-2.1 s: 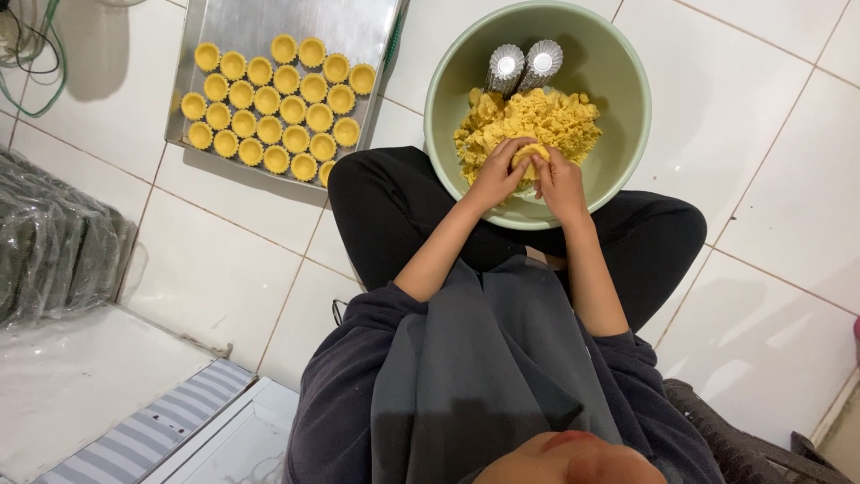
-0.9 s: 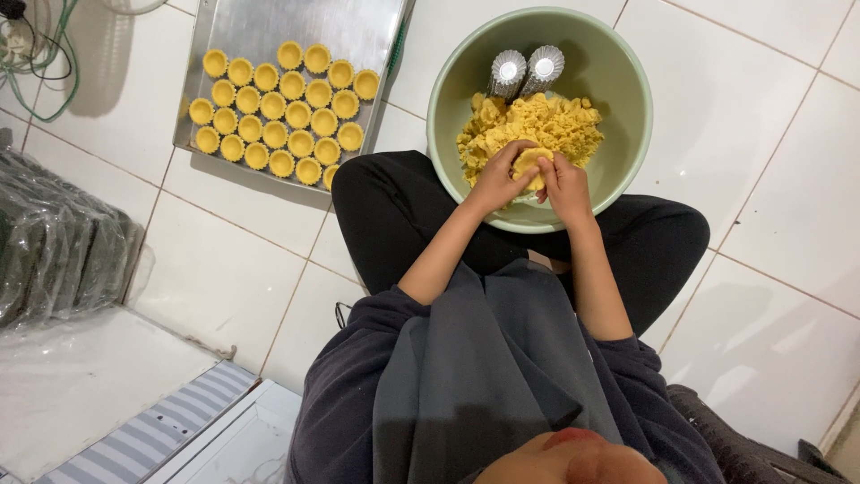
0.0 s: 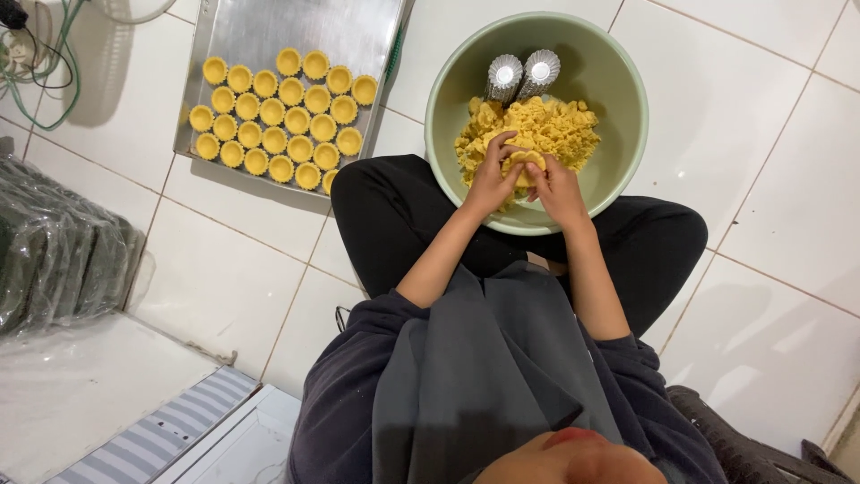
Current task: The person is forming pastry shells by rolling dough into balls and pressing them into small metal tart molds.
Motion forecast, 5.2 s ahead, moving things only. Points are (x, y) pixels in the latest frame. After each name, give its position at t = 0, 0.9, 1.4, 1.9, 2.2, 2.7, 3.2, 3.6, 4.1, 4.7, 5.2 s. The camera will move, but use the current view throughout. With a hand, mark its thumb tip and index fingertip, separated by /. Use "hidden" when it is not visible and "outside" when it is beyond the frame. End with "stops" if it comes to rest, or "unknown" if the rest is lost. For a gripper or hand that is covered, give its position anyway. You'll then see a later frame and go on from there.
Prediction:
fluted metal tart mold with yellow dough: (524, 167) (530, 168) (528, 172) (527, 172) (526, 170) (525, 172) (525, 171) (531, 172) (525, 175) (534, 183) (538, 190)
left hand: (522, 165)/(516, 131) (524, 167)/(508, 121) (522, 169)/(510, 124) (523, 167)/(521, 129) (523, 167)/(516, 133) (521, 167)/(515, 130) (521, 168)/(511, 129) (526, 169)/(513, 127) (522, 168)/(515, 127) (542, 169)/(534, 158) (543, 175)/(538, 164)
right hand: (532, 163)/(530, 163) (533, 164)/(530, 164) (530, 163)/(530, 161) (531, 165)/(531, 158) (530, 165)/(530, 159) (528, 162)/(527, 159) (528, 165)/(529, 166) (533, 162)/(534, 166) (530, 162)/(528, 163) (544, 172)/(551, 165) (542, 177)/(554, 185)

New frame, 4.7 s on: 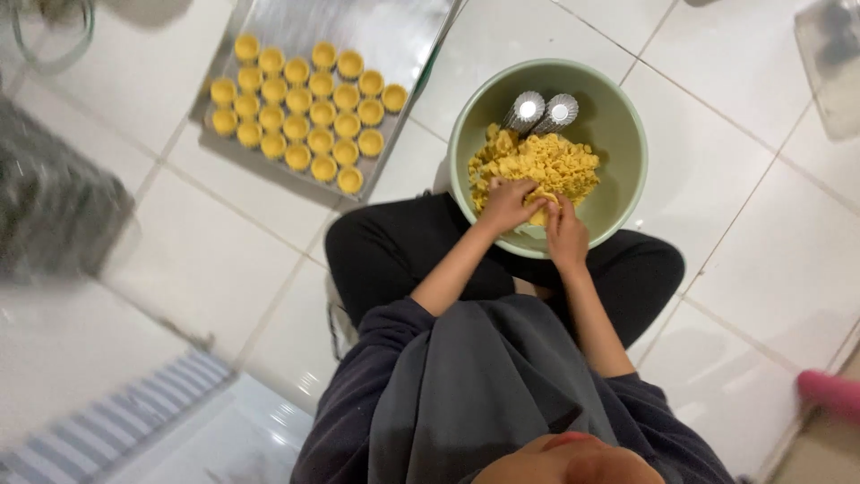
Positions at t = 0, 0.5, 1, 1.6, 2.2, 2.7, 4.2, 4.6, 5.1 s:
fluted metal tart mold with yellow dough: (540, 208) (543, 215) (532, 230) (531, 247) (518, 238) (519, 238) (515, 232) (513, 232) (520, 237)
left hand: (550, 197)/(542, 185) (549, 202)/(545, 192) (537, 224)/(534, 212) (537, 239)/(535, 224) (522, 232)/(528, 209) (520, 233)/(522, 193) (517, 226)/(518, 214) stops
right hand: (552, 199)/(557, 195) (549, 203)/(557, 213) (533, 220)/(540, 219) (540, 238)/(535, 238) (527, 234)/(524, 236) (527, 236)/(525, 232) (534, 251)/(547, 228) (498, 262)/(539, 212) (502, 254)/(548, 216)

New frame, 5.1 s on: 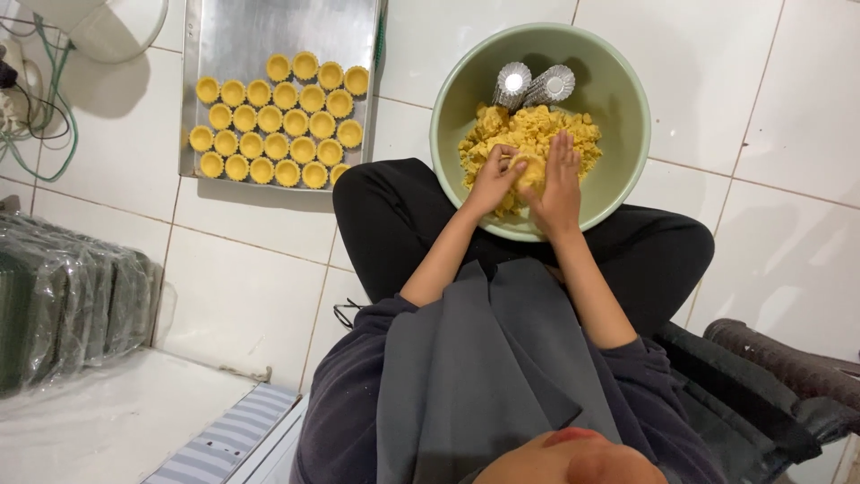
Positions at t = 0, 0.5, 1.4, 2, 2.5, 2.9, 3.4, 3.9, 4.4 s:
left hand: (525, 161)/(520, 153) (523, 160)/(520, 150) (528, 163)/(534, 152) (526, 163)/(520, 156) (530, 168)/(531, 151) (525, 169)/(529, 153) (517, 161)/(535, 161) (511, 145)/(544, 157) (516, 148)/(534, 152)
right hand: (513, 193)/(548, 137) (525, 185)/(563, 136) (521, 191)/(551, 141) (526, 213)/(550, 146) (515, 228)/(547, 142) (518, 210)/(543, 139) (610, 187)/(583, 121) (612, 196)/(584, 121) (614, 204)/(590, 117)

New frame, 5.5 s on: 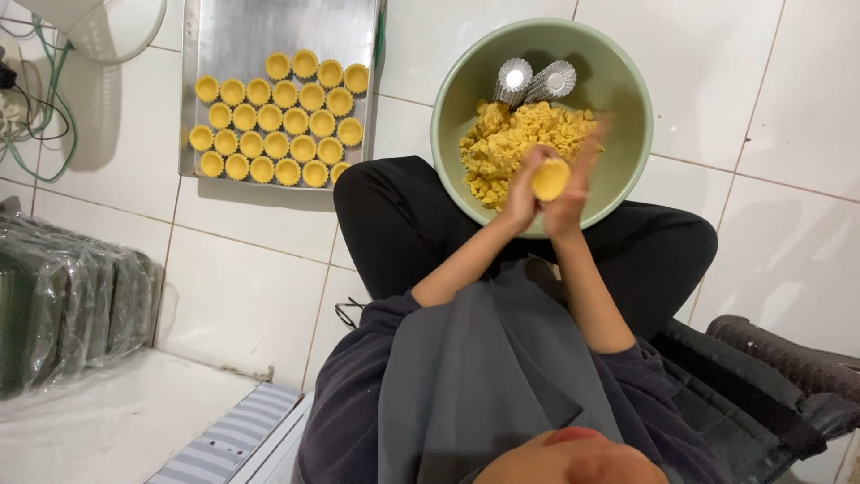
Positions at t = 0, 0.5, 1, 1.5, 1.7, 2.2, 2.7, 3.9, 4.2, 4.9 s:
fluted metal tart mold with yellow dough: (550, 180) (543, 186) (529, 180) stops
left hand: (526, 149)/(546, 156) (531, 158)/(541, 163) (511, 152)/(531, 164) (537, 173)/(543, 159) (537, 175)/(545, 161) (534, 176)/(539, 163) (533, 174)/(536, 145) (533, 178)/(532, 144) (533, 179)/(538, 143) (534, 179)/(531, 140)
right hand: (608, 207)/(605, 125) (597, 192)/(564, 126) (531, 178)/(537, 155) (547, 171)/(547, 158) (547, 173)/(545, 160) (548, 171)/(550, 156) (545, 173)/(542, 161) (541, 175)/(537, 167) stops

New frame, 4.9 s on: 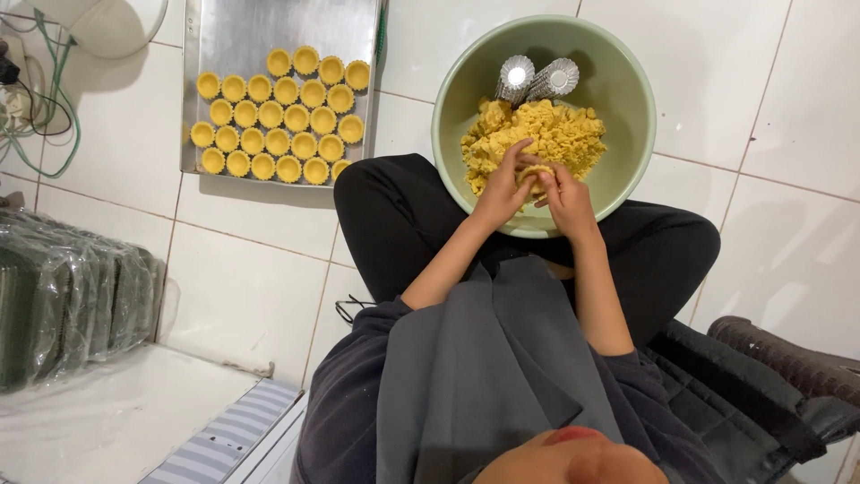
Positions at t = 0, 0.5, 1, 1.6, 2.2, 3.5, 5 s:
fluted metal tart mold with yellow dough: (536, 179) (536, 179) (535, 181) (516, 179) (536, 171) stops
left hand: (534, 178)/(532, 138) (534, 178)/(531, 141) (533, 176)/(531, 135) (493, 153)/(526, 155) (518, 144)/(546, 163) (519, 148)/(537, 149) (517, 157)/(533, 153)
right hand: (543, 173)/(538, 166) (545, 173)/(537, 167) (542, 173)/(539, 163) (536, 176)/(520, 189) (623, 173)/(572, 101) (597, 194)/(600, 114) (588, 206)/(582, 119)

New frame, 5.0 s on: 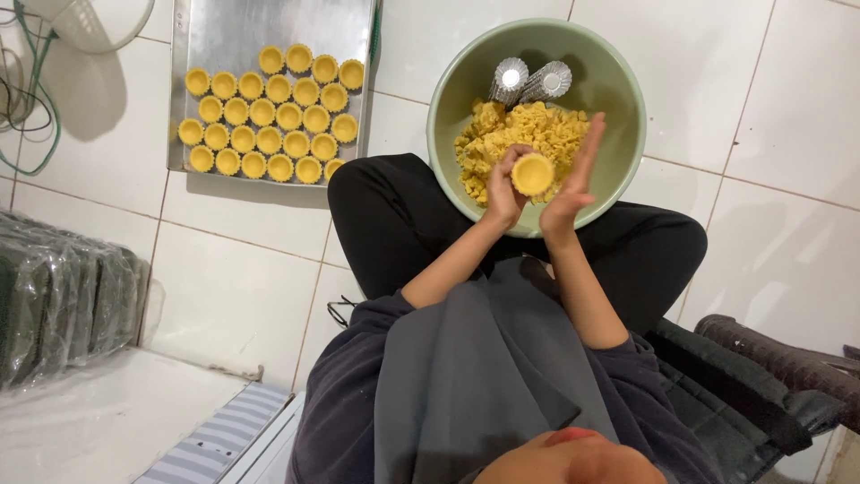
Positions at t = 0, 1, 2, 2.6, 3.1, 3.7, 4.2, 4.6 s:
left hand: (513, 159)/(529, 154) (507, 148)/(533, 158) (522, 154)/(527, 168) (537, 173)/(545, 155) (535, 176)/(546, 162) (534, 175)/(551, 158) (537, 175)/(551, 164) (534, 178)/(547, 155)
right hand: (586, 207)/(580, 121) (571, 158)/(549, 128) (537, 172)/(536, 159) (547, 170)/(543, 163) stops

